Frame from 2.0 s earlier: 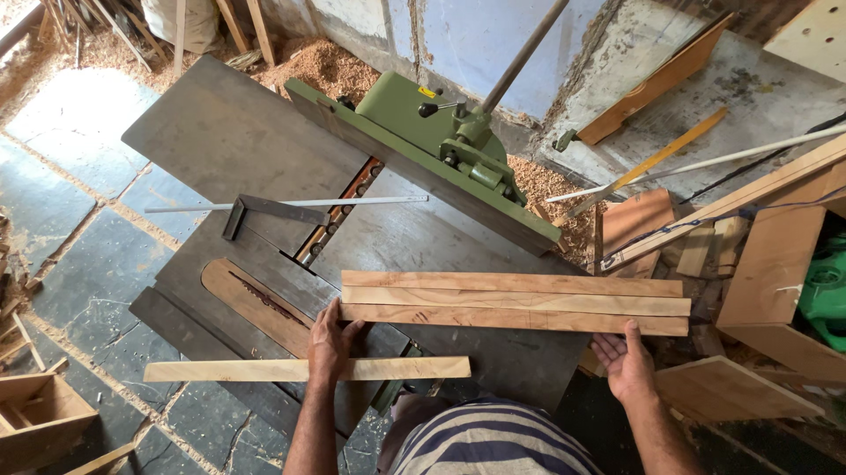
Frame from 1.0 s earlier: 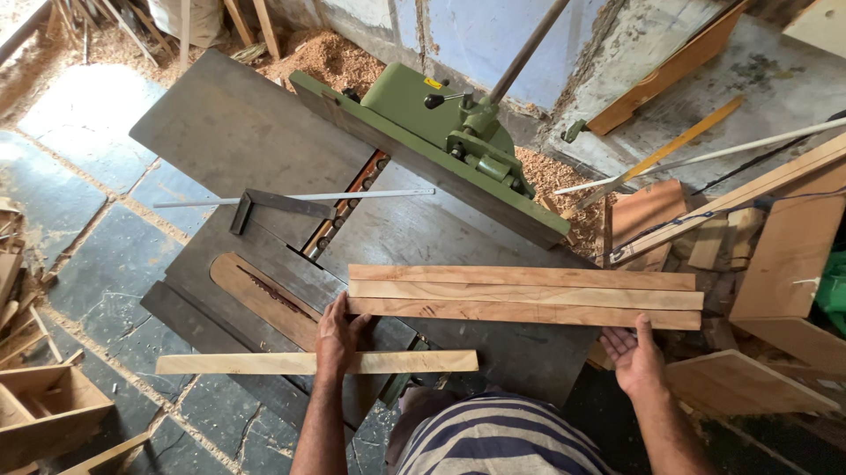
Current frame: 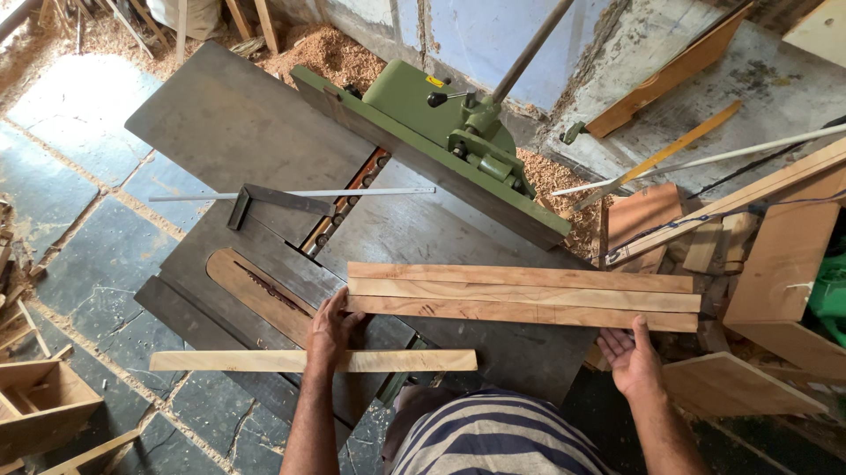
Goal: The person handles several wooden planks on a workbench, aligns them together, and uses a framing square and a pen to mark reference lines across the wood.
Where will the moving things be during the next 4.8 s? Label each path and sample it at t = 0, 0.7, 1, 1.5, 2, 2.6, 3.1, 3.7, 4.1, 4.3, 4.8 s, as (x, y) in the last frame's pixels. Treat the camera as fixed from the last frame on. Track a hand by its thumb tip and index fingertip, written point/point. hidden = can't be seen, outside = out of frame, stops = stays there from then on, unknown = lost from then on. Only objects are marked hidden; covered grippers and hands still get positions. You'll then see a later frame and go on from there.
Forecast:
dark metal framing square: (271, 197) (271, 197) (271, 197) (271, 197) (271, 197) (289, 190) (374, 228) (552, 301) (477, 267) (399, 290) (358, 320)
white pen with blue cap: hidden hidden hidden hidden hidden hidden outside (654, 465) (676, 445) (614, 366) (542, 283)
left hand: (362, 316)/(344, 287) (365, 310)/(347, 285) (360, 310)/(347, 283) (357, 310)/(347, 286) (336, 289)/(326, 275) (263, 203)/(249, 203) (326, 229)/(328, 215) (518, 275)/(522, 258) (433, 260)/(432, 247) (346, 292)/(349, 277) (290, 330)/(304, 316)
right hand: (644, 318)/(629, 323) (649, 311)/(622, 315) (645, 314)/(631, 321) (643, 309)/(625, 315) (645, 319)/(629, 324) outside (602, 462)/(610, 461) (653, 460)/(647, 448) (666, 431)/(660, 420) (604, 361)/(597, 351) (528, 288)/(529, 281)

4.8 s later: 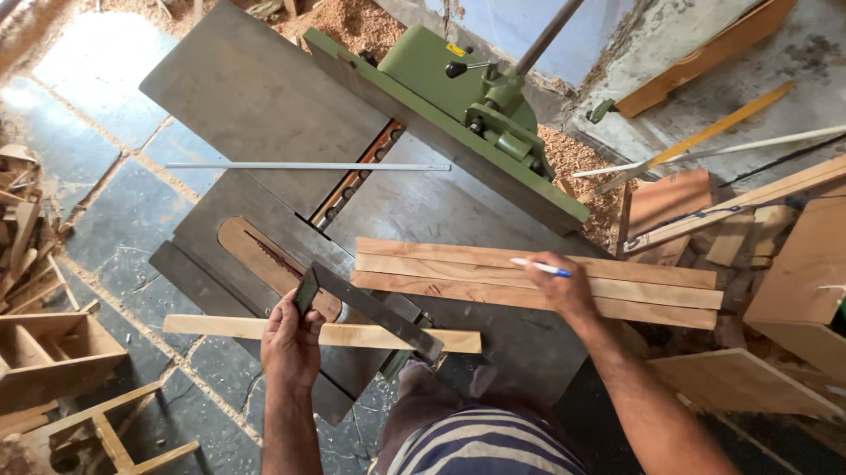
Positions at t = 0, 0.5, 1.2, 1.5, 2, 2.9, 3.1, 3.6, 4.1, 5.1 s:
dark metal framing square: (352, 297) (491, 279) (334, 329) (325, 364) (359, 386) (369, 382) (375, 379) (491, 273) (526, 283) (541, 287)
white pen with blue cap: (542, 267) (623, 322) (606, 303) (601, 290) (517, 269) (513, 284) (513, 283) (603, 359) (634, 409) (584, 301)
left hand: (284, 304)/(299, 291) (436, 245)/(446, 244) (302, 292)/(317, 302) (293, 309)/(308, 325) (333, 310)/(342, 327) (339, 315)/(353, 333) (340, 312)/(357, 329) (436, 222)/(446, 239) (499, 228)/(494, 233) (514, 259)/(505, 243)
right hand: (527, 270)/(529, 263) (606, 316)/(603, 309) (586, 294)/(588, 291) (580, 281)/(583, 280) (499, 265)/(503, 263) (492, 279)/(497, 277) (493, 279)/(499, 276) (583, 342)/(585, 337) (612, 391)/(610, 384) (573, 295)/(574, 287)

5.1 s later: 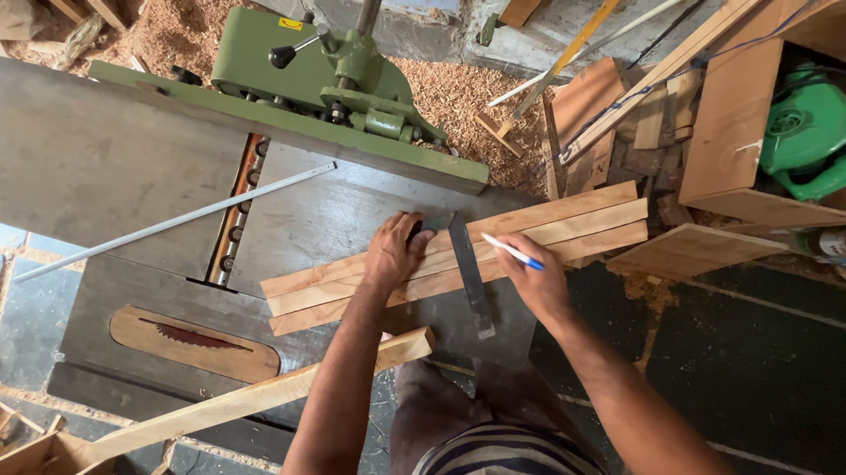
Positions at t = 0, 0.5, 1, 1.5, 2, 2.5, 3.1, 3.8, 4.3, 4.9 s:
dark metal framing square: (465, 253) (464, 251) (465, 249) (466, 246) (467, 246) (468, 247) (485, 240) stops
white pen with blue cap: (513, 252) (495, 263) (501, 270) (495, 272) (501, 272) (510, 279) (546, 250) (510, 229) (510, 226) (514, 259)
left hand: (431, 232)/(419, 216) (431, 232)/(419, 217) (431, 230)/(419, 215) (430, 229)/(418, 215) (431, 229)/(418, 214) (431, 230)/(420, 214) (449, 223)/(436, 207) stops
right hand: (499, 250)/(499, 241) (484, 261)/(483, 242) (489, 269)/(488, 254) (483, 269)/(482, 254) (488, 271)/(486, 256) (497, 279)/(497, 267) (532, 250)/(534, 242) (500, 234)/(501, 215) (501, 237)/(502, 218) (507, 266)/(505, 244)

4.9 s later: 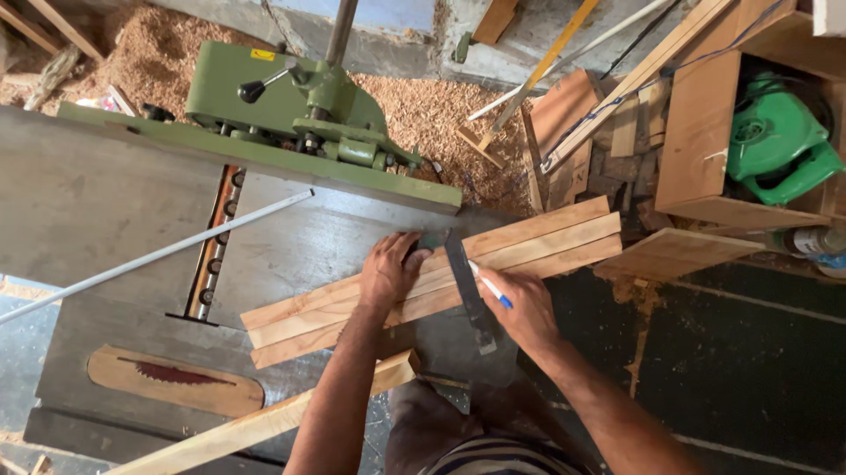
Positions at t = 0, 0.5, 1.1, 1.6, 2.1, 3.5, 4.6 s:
reddish-brown wooden plank: (439, 300) (439, 300) (439, 300) (439, 300) (439, 300) (423, 324) (239, 387)
pale tan wooden plank: (254, 425) (254, 425) (254, 425) (254, 425) (254, 425) (254, 425) (237, 413)
dark metal framing square: (461, 269) (463, 270) (448, 276) (171, 376) (92, 337) (73, 344) (73, 344)
white pen with blue cap: (490, 285) (494, 295) (551, 316) (487, 329) (482, 350) (607, 249) (404, 319)
left hand: (429, 251)/(417, 234) (429, 252)/(416, 234) (405, 267)/(395, 248) (151, 413)/(134, 416) (63, 373)/(42, 393) (221, 369)/(238, 370) (68, 440)/(52, 444)
right hand: (484, 293)/(481, 271) (485, 298)/(481, 282) (531, 319)/(529, 302) (477, 345)/(474, 326) (468, 364)/(466, 344) (584, 254)/(593, 256) (384, 360)/(388, 316)

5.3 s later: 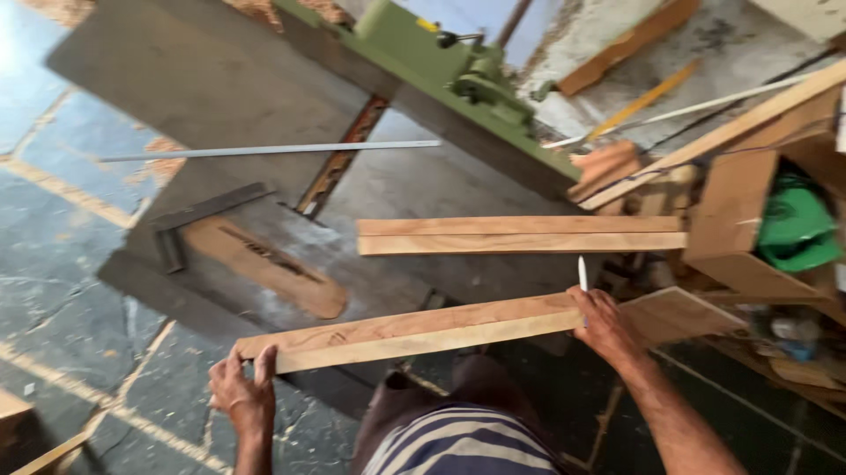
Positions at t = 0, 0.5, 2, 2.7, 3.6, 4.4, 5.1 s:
pale yellow wooden plank: (524, 243) (524, 243) (524, 243) (539, 250) (531, 250) (528, 282) (534, 289)
reddish-brown wooden plank: (412, 322) (463, 332) (462, 330) hidden (465, 338) stops
pale tan wooden plank: (415, 343) (469, 352) (472, 346) (481, 353) stops
dark metal framing square: (196, 212) (196, 212) (196, 212) (196, 212) (196, 212) (196, 212) (210, 225)
white pen with blue cap: (583, 284) (681, 284) (646, 354) (704, 262) (703, 262) (708, 309) hidden
left hand: (269, 352)/(237, 350) (407, 308)/(376, 284) (470, 380)/(481, 350) (396, 244)/(367, 243) (388, 250)/(366, 245) (385, 280)/(364, 279) (226, 236)/(196, 227)
right hand: (574, 328)/(569, 289) (643, 309)/(663, 275) (630, 342)/(630, 337) (690, 247)/(692, 251) (686, 252)/(688, 250) (692, 287)/(692, 286) (699, 405)/(698, 412)

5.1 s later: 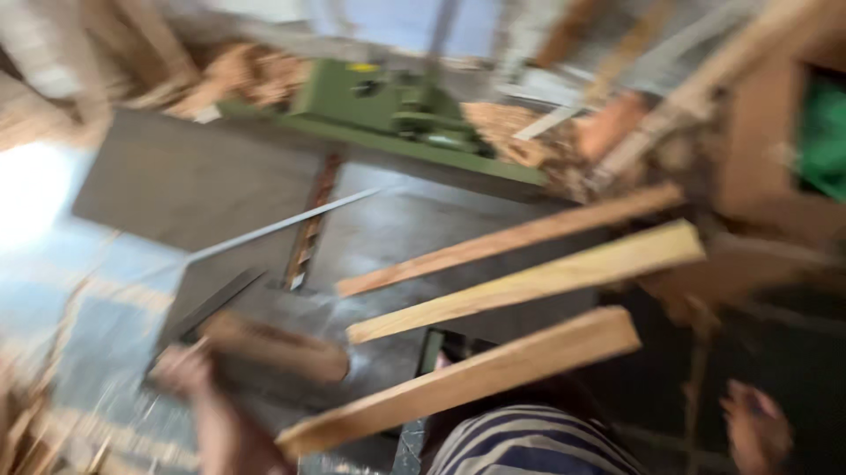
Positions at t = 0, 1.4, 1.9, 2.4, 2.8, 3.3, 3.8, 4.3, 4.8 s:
reddish-brown wooden plank: (513, 239) (513, 239) (517, 242) (521, 250) (510, 266) stops
reddish-brown wooden plank: (450, 361) (450, 361) (450, 361) (450, 361) (453, 367) (459, 375) (479, 383) (487, 354) hidden
pale tan wooden plank: (460, 381) (460, 381) (460, 381) (460, 381) (451, 380) (456, 392) (471, 404) (486, 373) (486, 373)
dark metal framing square: (201, 314) (344, 287) (358, 273) (395, 270) (498, 257) (489, 254) (506, 252) (519, 248) (508, 211)
white pen with blue cap: hidden (717, 204) (686, 194) (697, 196) (645, 322) (641, 353) (658, 347) (676, 340) (578, 270)
left hand: (213, 322)/(184, 323) (333, 294)/(330, 289) (347, 281)/(342, 287) (366, 277)/(349, 278) (462, 248)/(449, 230) (447, 268)/(441, 267) (471, 248)/(459, 233) (492, 249)/(489, 229) (492, 242)/(483, 225)
right hand: (724, 375)/(727, 382) (671, 222)/(696, 196) (657, 206)/(668, 184) (666, 201)/(682, 185) (622, 320)/(624, 310) (626, 342)/(616, 335) (636, 367)/(625, 358) (658, 336)/(657, 326) (570, 269)/(568, 258)

